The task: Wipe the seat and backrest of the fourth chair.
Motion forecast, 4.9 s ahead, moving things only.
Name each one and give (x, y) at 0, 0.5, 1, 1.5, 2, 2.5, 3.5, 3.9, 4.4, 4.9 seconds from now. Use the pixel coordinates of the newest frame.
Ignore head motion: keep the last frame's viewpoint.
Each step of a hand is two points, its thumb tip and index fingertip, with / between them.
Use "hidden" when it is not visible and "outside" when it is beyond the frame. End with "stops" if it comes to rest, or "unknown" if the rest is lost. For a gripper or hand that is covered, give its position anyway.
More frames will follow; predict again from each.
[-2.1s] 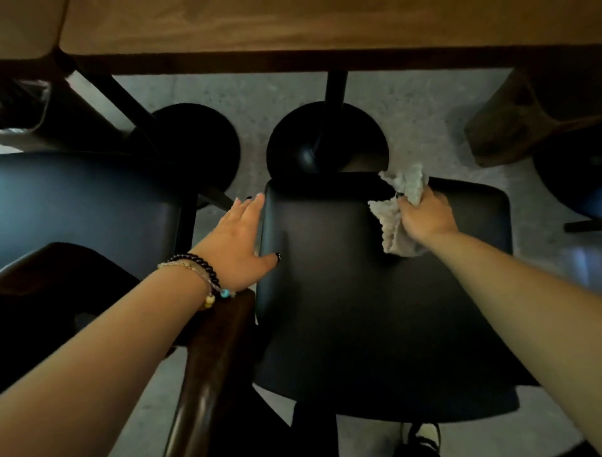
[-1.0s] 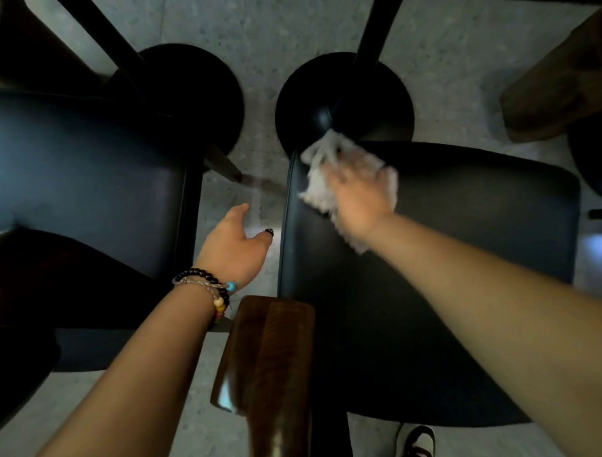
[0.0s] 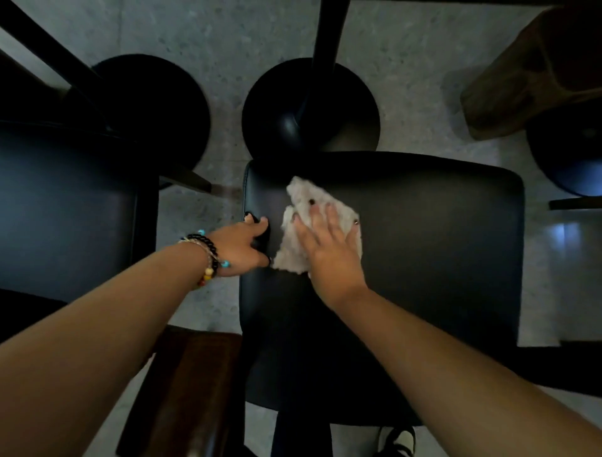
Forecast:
light grey cleaning cloth: (315, 226) (351, 377) outside outside hidden outside hidden hidden hidden outside
left hand: (267, 257)/(263, 214) (236, 298)/(223, 248) outside outside unknown
right hand: (314, 257)/(299, 208) (351, 368)/(318, 341) outside outside unknown

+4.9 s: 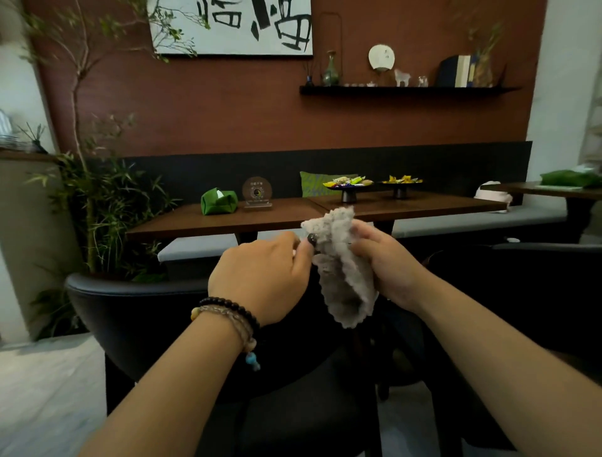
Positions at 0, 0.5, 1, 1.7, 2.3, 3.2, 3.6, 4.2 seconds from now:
light grey cleaning cloth: (340, 264) (327, 272) (284, 278) (250, 269) (153, 280) (69, 289) (81, 328) (53, 297)
left hand: (311, 238)/(298, 250) (319, 228)/(279, 215) (250, 213)/(259, 186) (290, 278)/(288, 262) (156, 276)/(157, 271) (58, 300)/(68, 296) (72, 340)/(91, 339) (59, 300)/(43, 288)
right hand: (344, 244)/(324, 224) (340, 246)/(324, 244) (308, 247)/(299, 237) (328, 236)/(317, 232) (264, 232)/(266, 231) (154, 258)/(173, 289) (147, 253)/(174, 288) (164, 268)/(171, 288)

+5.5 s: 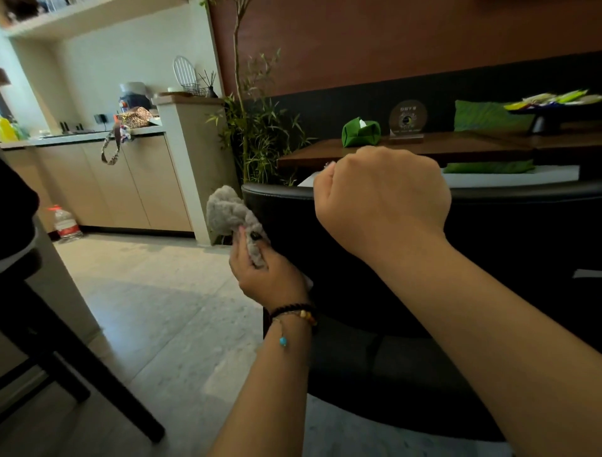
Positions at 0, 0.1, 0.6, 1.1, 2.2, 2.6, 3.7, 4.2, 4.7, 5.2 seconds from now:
light grey cleaning cloth: (240, 229) (254, 249) (255, 246) (274, 271) (288, 317) (328, 224) (345, 274) (334, 220) (420, 235) outside
left hand: (257, 236)/(243, 228) (268, 261)/(255, 254) (268, 249)/(245, 220) (257, 288)/(226, 239) (260, 266)/(304, 276) (258, 180)/(279, 185) (249, 183)/(277, 185) (246, 184)/(272, 187) (373, 158)/(372, 193) (498, 164)/(446, 218)
right hand: (327, 157)/(354, 195) (329, 157)/(353, 197) (338, 179)/(327, 184) (307, 272)/(295, 235) (289, 330)/(288, 263) (298, 249)/(299, 185) (307, 284)/(299, 261) (319, 239)/(307, 212) (411, 251)/(403, 215) outside

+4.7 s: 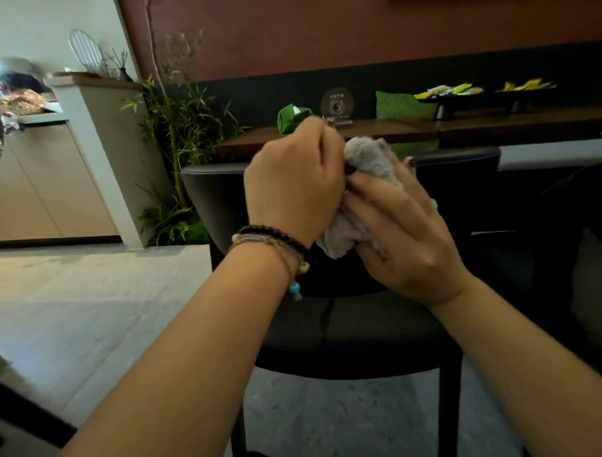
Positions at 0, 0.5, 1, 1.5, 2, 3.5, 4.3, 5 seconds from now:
light grey cleaning cloth: (367, 193) (511, 158) (502, 197) (488, 217) (456, 208) (497, 205) (412, 275) (467, 181)
left hand: (323, 125)/(324, 159) (422, 129)/(386, 178) (415, 122)/(392, 169) (409, 191)/(405, 144) (284, 269)/(296, 261) (286, 267)/(314, 264) (286, 263)/(318, 266) (287, 267)/(313, 267)
right hand: (360, 210)/(352, 177) (534, 132)/(552, 114) (501, 161)/(486, 181) (493, 195)/(483, 195) (434, 220)/(465, 179) (510, 188)/(512, 167) (435, 256)/(427, 249) (461, 197)/(501, 148)

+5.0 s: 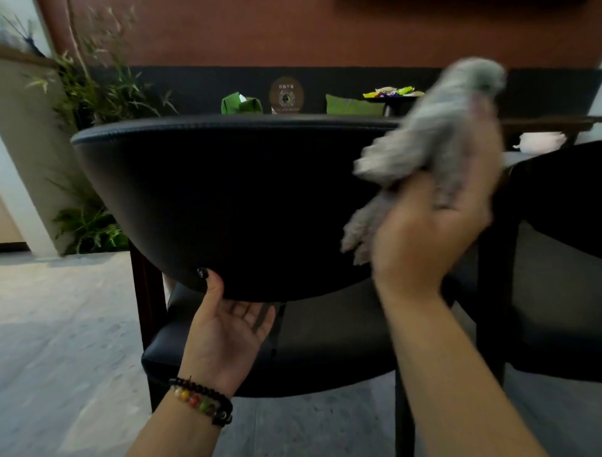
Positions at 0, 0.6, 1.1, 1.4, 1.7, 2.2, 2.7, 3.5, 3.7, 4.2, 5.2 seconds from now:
light grey cleaning cloth: (423, 151) (309, 352) (208, 338) (222, 344) (366, 332) (316, 344) (345, 341) (200, 354) (233, 362) (318, 354) (352, 329)
left hand: (216, 268)/(251, 268) (184, 336)/(185, 335) (130, 335)/(126, 337) (159, 329)/(156, 327) (240, 350)/(215, 330) (254, 368)/(229, 327) (241, 376)/(233, 344) (136, 346)/(130, 327) (147, 346)/(144, 330) (232, 346)/(234, 312) (252, 357)/(251, 320)
right hand: (417, 172)/(461, 110) (301, 376)/(290, 331) (167, 362)/(177, 332) (198, 369)/(199, 353) (367, 339)/(353, 328) (302, 385)/(297, 344) (329, 360)/(321, 330) (185, 404)/(176, 390) (214, 406)/(206, 396) (309, 389)/(290, 379) (323, 340)/(327, 310)

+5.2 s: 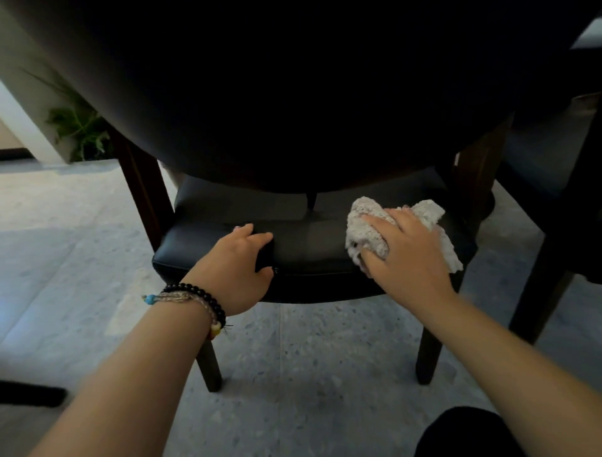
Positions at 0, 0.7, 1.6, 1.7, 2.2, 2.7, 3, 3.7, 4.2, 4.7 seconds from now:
light grey cleaning cloth: (395, 236) (346, 214) (217, 230) (235, 237) (325, 227) (472, 244) (482, 283) (468, 261) (561, 143) (590, 131)
left hand: (273, 264)/(270, 224) (184, 265)/(188, 265) (159, 259)/(155, 265) (168, 253)/(165, 258) (273, 254)/(260, 214) (335, 268)/(340, 222) (335, 265)/(341, 223) (333, 269)/(339, 226) (372, 261)/(373, 220) (432, 186)/(439, 159)
right hand: (359, 248)/(363, 213) (338, 203)/(333, 214) (209, 251)/(187, 227) (248, 261)/(216, 249) (325, 240)/(309, 239) (479, 222)/(475, 208) (497, 276)/(493, 263) (468, 254)/(476, 233) (589, 122)/(590, 97) outside

